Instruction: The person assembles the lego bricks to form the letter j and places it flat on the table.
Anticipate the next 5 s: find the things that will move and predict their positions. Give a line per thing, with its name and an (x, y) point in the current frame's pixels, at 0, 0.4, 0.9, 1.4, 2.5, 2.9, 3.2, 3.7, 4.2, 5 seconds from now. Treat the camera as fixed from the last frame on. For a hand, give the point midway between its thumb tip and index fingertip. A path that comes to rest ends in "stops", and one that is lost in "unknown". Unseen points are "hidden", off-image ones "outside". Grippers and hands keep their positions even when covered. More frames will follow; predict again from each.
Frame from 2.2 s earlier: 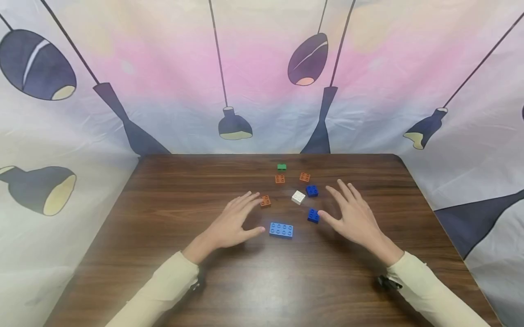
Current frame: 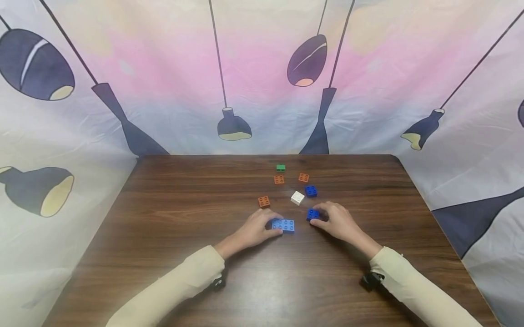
dark blue square lego brick: (313, 215) (313, 213) (310, 210) (302, 211) (296, 219) stops
right hand: (307, 216) (306, 214) (302, 210) (295, 212) (288, 219) (287, 220) (288, 219) (287, 220) stops

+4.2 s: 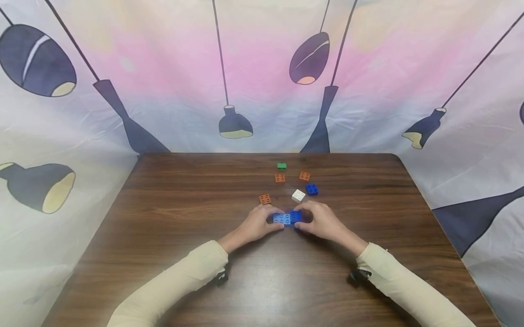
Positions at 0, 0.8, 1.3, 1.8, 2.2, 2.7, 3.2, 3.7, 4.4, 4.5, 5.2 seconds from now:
orange square lego brick: (264, 199) (264, 199) (264, 199) (264, 199) (264, 199) (265, 199) (265, 200) (265, 199) (270, 210) (271, 211) (274, 216)
left hand: (278, 221) (278, 221) (272, 211) (263, 200) (262, 200) (261, 201) (260, 201) (261, 201) (267, 213) (268, 214) (270, 218)

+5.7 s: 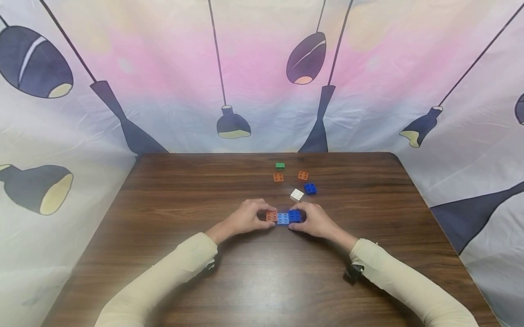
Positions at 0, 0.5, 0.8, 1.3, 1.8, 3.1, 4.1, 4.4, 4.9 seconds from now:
left hand: (269, 219) (269, 219) (270, 220) (279, 218) (283, 219) stops
right hand: (283, 220) (283, 220) (283, 220) (293, 216) (304, 198) (303, 189) stops

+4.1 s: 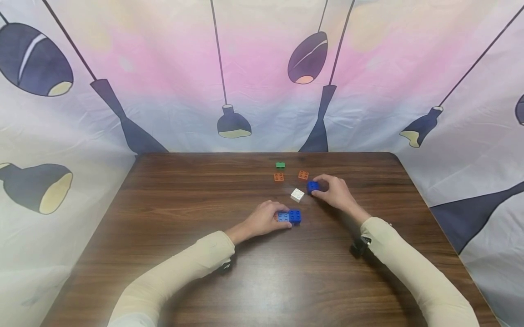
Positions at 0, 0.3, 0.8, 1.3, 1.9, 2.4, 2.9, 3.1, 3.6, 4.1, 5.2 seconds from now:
dark blue square lego brick: (313, 186) (313, 186) (311, 187) (305, 192) (299, 203) (297, 209) (296, 212) stops
right hand: (307, 186) (307, 186) (304, 188) (298, 193) (292, 204) (289, 209) (289, 213) stops

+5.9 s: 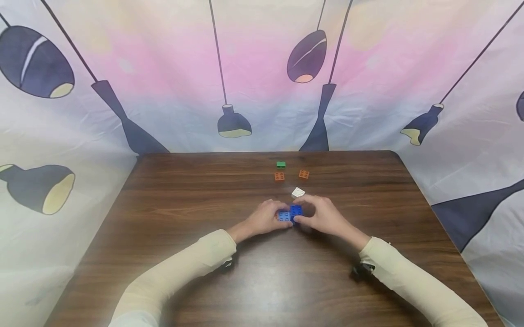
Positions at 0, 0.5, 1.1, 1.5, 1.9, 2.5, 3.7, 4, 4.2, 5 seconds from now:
white square lego brick: (298, 193) (298, 193) (298, 193) (298, 193) (298, 193) (300, 193) (303, 192) (302, 196) (300, 200) (297, 207)
right hand: (288, 211) (296, 193) (294, 191) (292, 192) (291, 194) (293, 194) (296, 193) (294, 197) (293, 201) (289, 208)

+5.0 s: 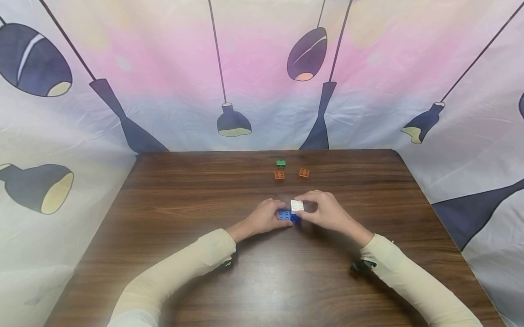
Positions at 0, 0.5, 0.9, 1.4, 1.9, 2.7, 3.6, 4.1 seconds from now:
right hand: (289, 207) (289, 208) (289, 209) (288, 209) (289, 209) (295, 182) (299, 172) (297, 173)

